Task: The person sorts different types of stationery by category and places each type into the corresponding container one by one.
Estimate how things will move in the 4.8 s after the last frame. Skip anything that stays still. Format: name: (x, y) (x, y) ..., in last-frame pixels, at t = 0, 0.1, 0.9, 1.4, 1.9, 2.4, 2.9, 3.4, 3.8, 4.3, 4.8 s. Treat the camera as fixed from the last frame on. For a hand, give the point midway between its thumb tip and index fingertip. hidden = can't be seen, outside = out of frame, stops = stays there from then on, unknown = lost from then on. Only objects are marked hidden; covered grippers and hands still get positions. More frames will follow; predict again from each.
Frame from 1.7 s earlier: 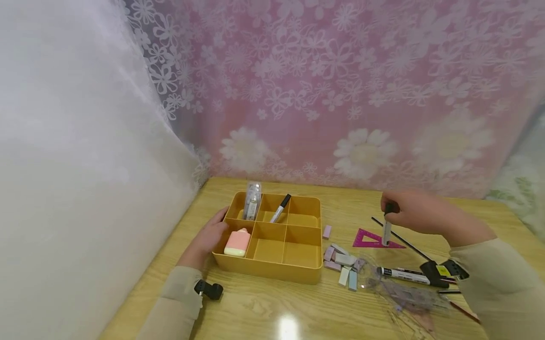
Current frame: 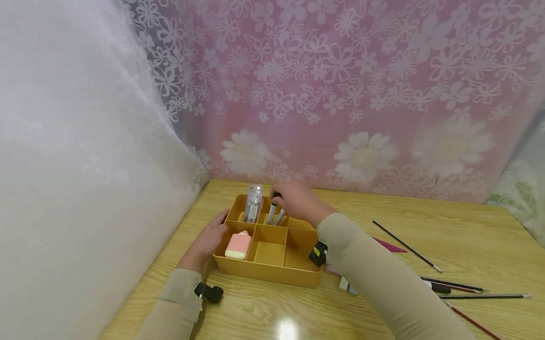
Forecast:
white marker with black cap: (436, 287) (436, 287) (436, 287) (436, 287) (436, 287) (436, 287) (420, 285) (423, 283) (415, 272) (382, 234) (328, 196)
right hand: (277, 201) (278, 203) (302, 198) (346, 216) (408, 242) (436, 276) (442, 282) (446, 278) (437, 261) (390, 219) (334, 179)

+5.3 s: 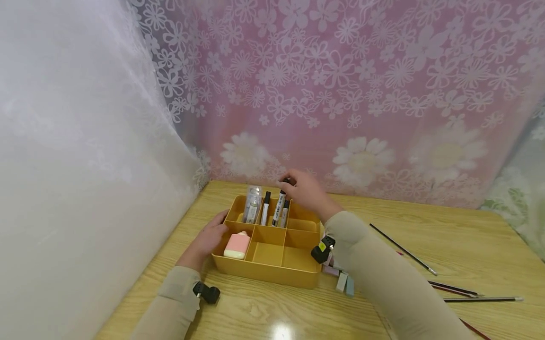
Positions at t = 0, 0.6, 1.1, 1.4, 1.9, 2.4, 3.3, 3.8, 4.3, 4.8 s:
black pencil: (403, 249) (403, 249) (403, 249) (403, 249) (403, 249) (403, 249) (407, 249) (403, 247) (404, 234) (373, 212)
right hand: (284, 184) (279, 194) (286, 186) (299, 188) (339, 194) (382, 215) (419, 255) (409, 250) (403, 239) (373, 219)

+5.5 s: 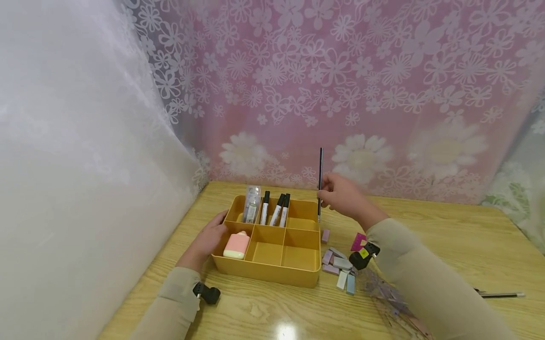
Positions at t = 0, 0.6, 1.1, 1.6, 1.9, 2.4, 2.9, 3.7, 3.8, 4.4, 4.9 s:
black pencil: (320, 184) (304, 194) (307, 205) (313, 207) stops
black pencil: (423, 276) (423, 276) (423, 276) (423, 276) (423, 276) (423, 276) (425, 277) (417, 264) (422, 263) (390, 228) (361, 200)
right hand: (323, 193) (308, 197) (310, 200) (333, 207) (360, 219) (403, 252) (430, 270) (424, 262) (422, 261) (391, 227) (359, 207)

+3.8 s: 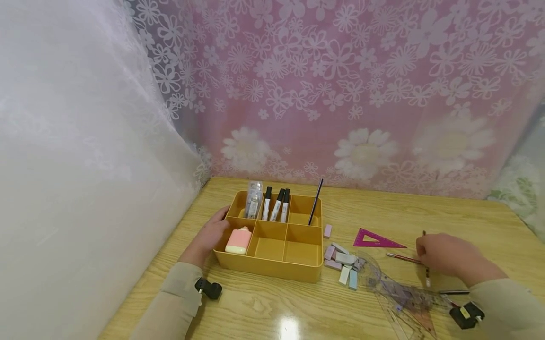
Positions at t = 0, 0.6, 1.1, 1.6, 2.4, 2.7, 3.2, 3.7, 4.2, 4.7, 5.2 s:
black pencil: (426, 260) (393, 223) (363, 196) (333, 183) (314, 194) (312, 202) stops
red pencil: (414, 261) (414, 261) (414, 261) (414, 261) (414, 261) (414, 261) (414, 261) (414, 261) (414, 261) (416, 258) (420, 246)
right hand: (425, 257) (394, 223) (362, 203) (332, 187) (317, 192) (321, 193) (338, 195) (373, 211) (417, 243) (426, 257) (426, 249)

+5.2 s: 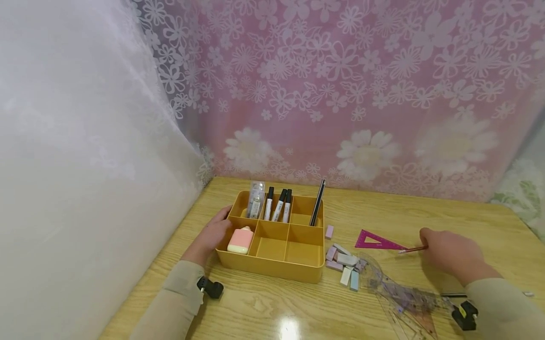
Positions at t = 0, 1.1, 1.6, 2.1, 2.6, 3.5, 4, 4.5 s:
red pencil: (422, 247) (390, 208) (369, 199) (343, 192) (321, 192) (311, 201) stops
right hand: (428, 251) (392, 212) (369, 203) (344, 194) (323, 192) (326, 192) (350, 197) (393, 213)

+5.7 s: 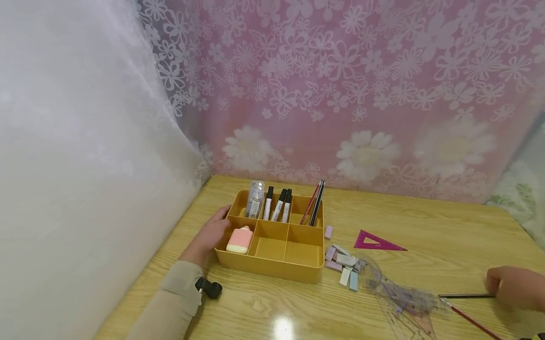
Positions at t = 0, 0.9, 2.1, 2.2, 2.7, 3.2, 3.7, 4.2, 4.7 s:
black pencil: hidden hidden (370, 190) (362, 186) (323, 185) (308, 200) (307, 198) (311, 200) (311, 200)

